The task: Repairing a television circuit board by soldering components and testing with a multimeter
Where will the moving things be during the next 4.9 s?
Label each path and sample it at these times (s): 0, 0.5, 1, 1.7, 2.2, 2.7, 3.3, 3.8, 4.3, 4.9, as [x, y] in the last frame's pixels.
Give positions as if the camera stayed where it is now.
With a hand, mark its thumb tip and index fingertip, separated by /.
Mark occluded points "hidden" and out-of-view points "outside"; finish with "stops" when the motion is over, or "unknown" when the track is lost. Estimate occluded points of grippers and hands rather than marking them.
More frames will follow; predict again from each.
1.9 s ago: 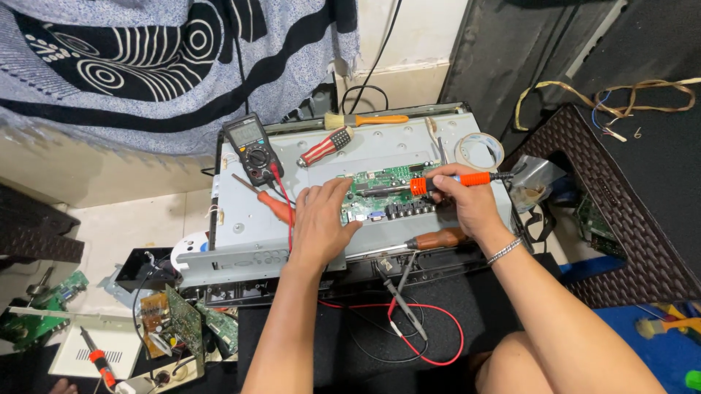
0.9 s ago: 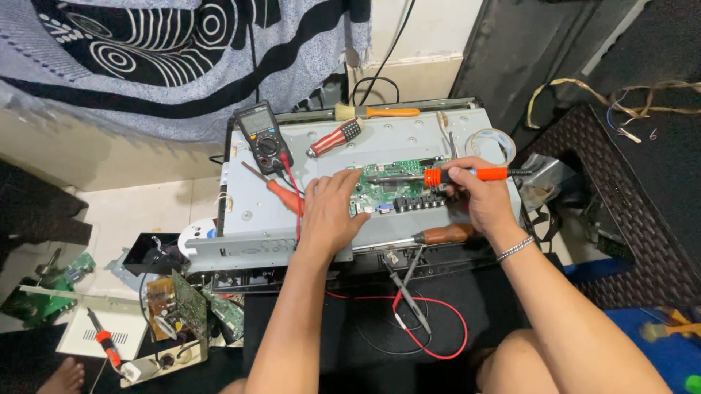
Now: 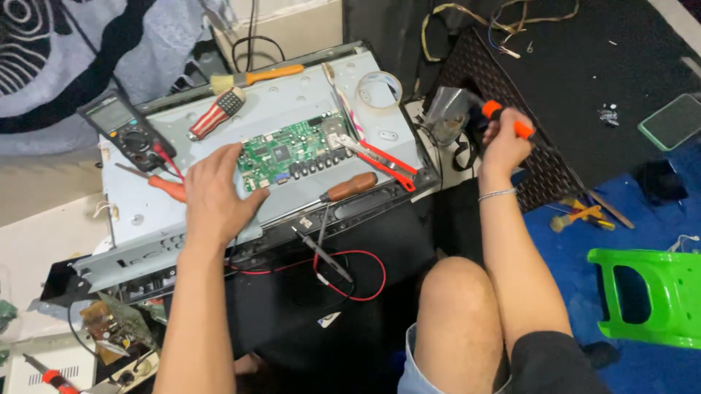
orange-handled soldering iron: [499, 115] [442, 186] [434, 196] [413, 222] [413, 222] hidden hidden hidden hidden hidden
red and black utility knife: [383, 164] [383, 164] [383, 164] [394, 165] [350, 149] [293, 151] [312, 140] [313, 159] [310, 163] [308, 167]
left hand: [269, 194]/[242, 145] [260, 179]/[237, 145] [258, 174]/[230, 143] [254, 185]/[225, 152] [289, 174]/[281, 158] [301, 176]/[299, 157] [271, 188]/[238, 144] [278, 193]/[250, 147] stops
right hand: [510, 110]/[509, 113] [454, 182]/[446, 188] [464, 157]/[461, 160] [400, 173]/[408, 159] [335, 140]/[357, 118] [285, 169]/[275, 123] [288, 144]/[287, 119] [278, 163]/[277, 148] [277, 167]/[273, 155] [282, 172]/[276, 162]

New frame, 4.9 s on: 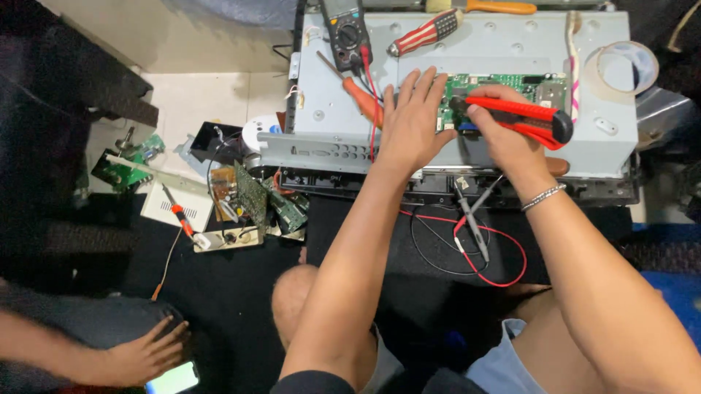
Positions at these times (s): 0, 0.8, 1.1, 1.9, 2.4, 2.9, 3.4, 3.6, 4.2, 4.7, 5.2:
red and black utility knife: [515, 117] [519, 114] [518, 116] [519, 115] [527, 109] [531, 105] [534, 107] [536, 106] [532, 108] [529, 110] [526, 110]
right hand: [474, 112]/[473, 98] [477, 109]/[476, 99] [478, 110]/[476, 98] [472, 109]/[472, 95] [481, 108]/[479, 97] [482, 109]/[481, 97] [488, 109]/[486, 98] [489, 104]/[488, 92] [486, 102]/[486, 90] stops

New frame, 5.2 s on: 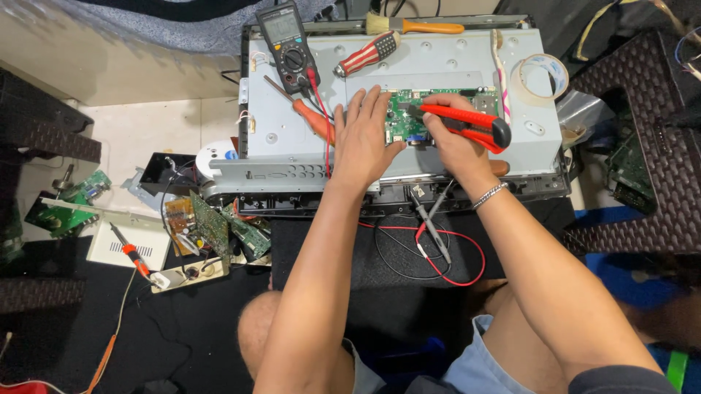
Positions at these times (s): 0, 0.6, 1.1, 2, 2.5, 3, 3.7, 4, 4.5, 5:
red and black utility knife: [463, 121] [459, 122] [462, 114] [455, 111] [456, 112] [453, 108] [452, 117] [447, 120] [450, 122] [427, 119]
left hand: [401, 147]/[386, 95] [401, 148]/[385, 95] [404, 149]/[386, 96] [401, 148]/[386, 95] [402, 147]/[387, 94] [403, 147]/[387, 93] [400, 147]/[384, 97] [397, 149]/[380, 100] [396, 150]/[380, 101] [384, 149]/[371, 100]
right hand: [424, 119]/[421, 107] [423, 114]/[422, 99] [430, 104]/[431, 87] [420, 105]/[419, 87] [424, 101]/[425, 80] [418, 103]/[422, 82] [420, 110]/[421, 89] [415, 112]/[415, 95] [415, 117]/[415, 100] [401, 112]/[404, 93]

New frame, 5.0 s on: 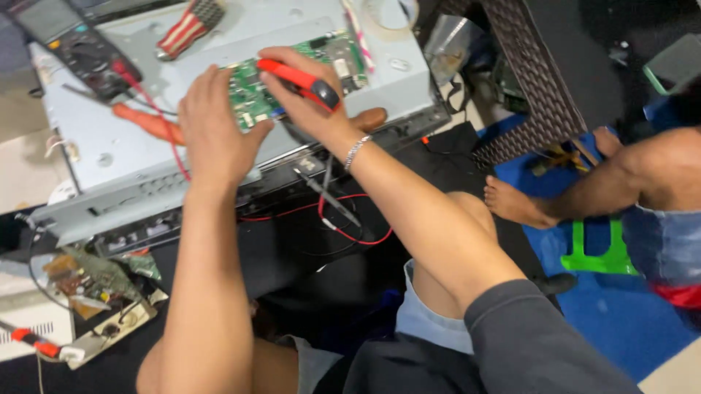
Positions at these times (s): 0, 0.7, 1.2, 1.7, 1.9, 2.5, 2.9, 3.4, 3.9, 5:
red and black utility knife: [296, 82] [299, 81] [297, 75] [300, 73] [299, 74] outside [624, 134] [630, 132] [583, 32] [323, 59]
left hand: [267, 126]/[228, 72] [268, 122]/[234, 66] [269, 122]/[234, 63] [269, 120]/[234, 61] [268, 119]/[234, 59] [269, 119]/[233, 60] [272, 116]/[235, 59] [278, 122]/[237, 65] stops
right hand: [263, 80]/[258, 57] [270, 77]/[269, 58] [270, 74]/[273, 58] [273, 73]/[273, 60] [272, 73]/[273, 58] outside [579, 140]/[588, 135] [593, 143]/[592, 142] [595, 3]/outside [283, 55]/[284, 42]

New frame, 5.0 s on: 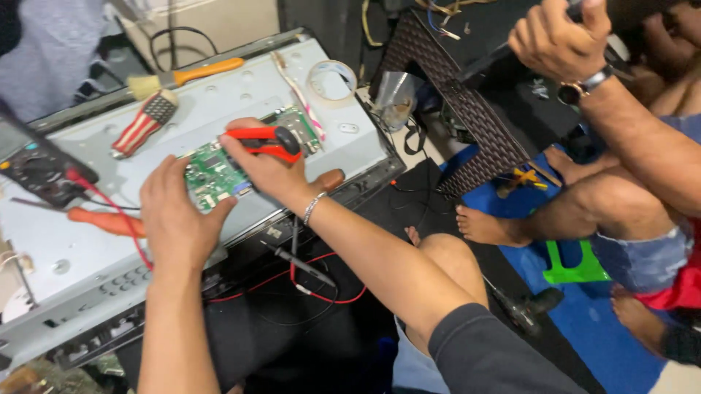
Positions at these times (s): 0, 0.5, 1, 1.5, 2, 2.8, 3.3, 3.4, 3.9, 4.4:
red and black utility knife: [263, 141] [260, 138] [262, 144] [262, 143] [258, 146] [259, 172] [260, 165] stops
right hand: [226, 145]/[226, 134] [227, 141]/[229, 133] [226, 142]/[229, 132] [227, 143]/[224, 131] [226, 147]/[223, 131] [226, 161]/[223, 142] [227, 158]/[226, 143] stops

